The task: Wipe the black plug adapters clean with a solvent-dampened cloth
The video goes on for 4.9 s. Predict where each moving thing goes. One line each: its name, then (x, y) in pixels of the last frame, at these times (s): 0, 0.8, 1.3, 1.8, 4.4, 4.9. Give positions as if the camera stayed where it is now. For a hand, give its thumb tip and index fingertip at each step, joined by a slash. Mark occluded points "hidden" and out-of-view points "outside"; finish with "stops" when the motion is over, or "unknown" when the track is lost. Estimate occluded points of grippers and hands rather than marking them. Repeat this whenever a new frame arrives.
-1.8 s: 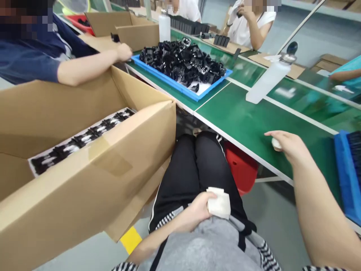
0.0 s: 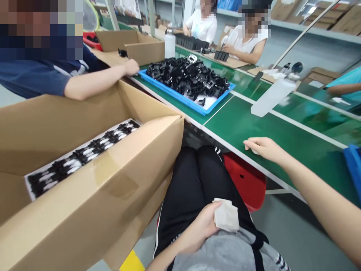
folded white cloth: (226, 215) (236, 128) (243, 120) (238, 126) hidden (223, 130)
left hand: (224, 201)/(230, 205) (236, 119)/(231, 121) (227, 109)/(221, 112) (161, 154)/(150, 139) (146, 153)/(139, 145) unknown
right hand: (243, 142)/(249, 152) (242, 122)/(228, 125) (246, 115)/(233, 118) (238, 122)/(230, 128) unknown

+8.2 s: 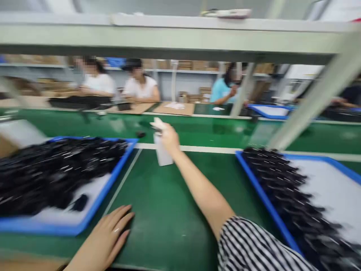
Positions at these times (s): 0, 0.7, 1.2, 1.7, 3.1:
folded white cloth: (159, 124) (160, 128) (155, 129) (159, 128) (121, 182)
black adapter body: (140, 135) (140, 135) hidden hidden (111, 228)
right hand: (158, 130)/(158, 126) (161, 131)/(158, 125) (158, 132)/(153, 126) (159, 129)/(154, 126) (130, 176)/(123, 172)

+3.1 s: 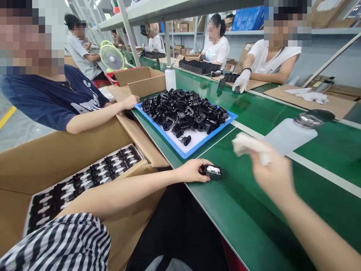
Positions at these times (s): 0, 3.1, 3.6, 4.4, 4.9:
folded white cloth: (249, 147) hidden (233, 162) stops
black adapter body: (212, 172) (200, 176) (214, 180) (219, 191) (206, 174)
black pronged adapter cap: hidden hidden hidden (244, 198) (217, 174)
left hand: (209, 179)/(215, 168) (213, 187)/(219, 166) (219, 167)/(215, 140) (212, 201)/(209, 190) (214, 181)/(211, 164)
right hand: (255, 147)/(245, 138) (165, 124)/(164, 122) unknown

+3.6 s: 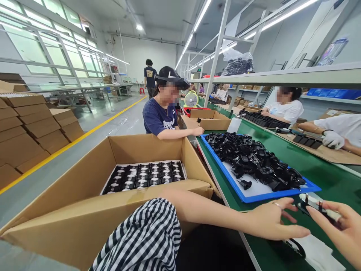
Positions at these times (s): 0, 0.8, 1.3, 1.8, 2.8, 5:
black adapter body: (296, 247) (312, 260) (275, 234) (276, 234) (296, 244) hidden
black pronged adapter cap: hidden outside (294, 243) (297, 242) (303, 244) hidden
left hand: (308, 234)/(299, 201) (306, 264)/(293, 251) (290, 251)/(285, 227) (287, 247)/(285, 229) (297, 255)/(287, 240) (284, 248)/(276, 222)

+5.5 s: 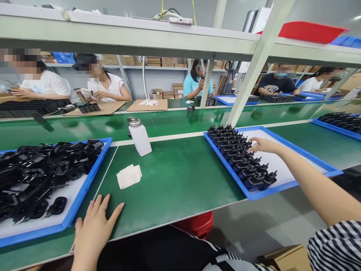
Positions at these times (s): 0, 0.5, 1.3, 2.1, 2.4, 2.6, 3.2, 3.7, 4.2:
folded white cloth: (129, 176) (129, 176) (129, 176) (129, 176) (132, 174) (128, 170) (128, 181) (135, 173) (135, 171)
small white cloth wad: hidden hidden hidden hidden hidden hidden hidden (130, 160) (118, 170)
black pronged adapter cap: (57, 206) (57, 206) (57, 206) (57, 206) (57, 206) (57, 206) (57, 206) (57, 206) (93, 183)
left hand: (117, 204)/(106, 195) (117, 204)/(107, 196) (112, 203)/(108, 198) (108, 208)/(106, 200) (129, 206)/(119, 194) (131, 199)/(123, 193) (128, 202)/(123, 197) (85, 214)/(75, 207) (80, 194)/(83, 191)
right hand: (245, 142)/(247, 140) (174, 119)/(177, 122) unknown

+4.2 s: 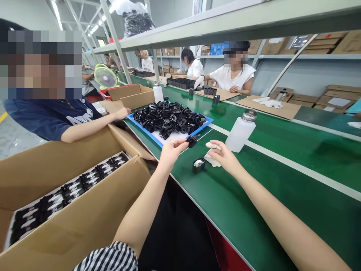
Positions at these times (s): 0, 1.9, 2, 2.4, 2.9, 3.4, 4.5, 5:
black pronged adapter cap: (192, 141) hidden hidden (203, 165) (202, 162) (201, 162) hidden hidden
right hand: (210, 151)/(209, 142) (209, 169)/(206, 166) (210, 169)/(205, 167) (206, 168)/(204, 162) (205, 163)/(201, 159) (205, 164)/(203, 160) unknown

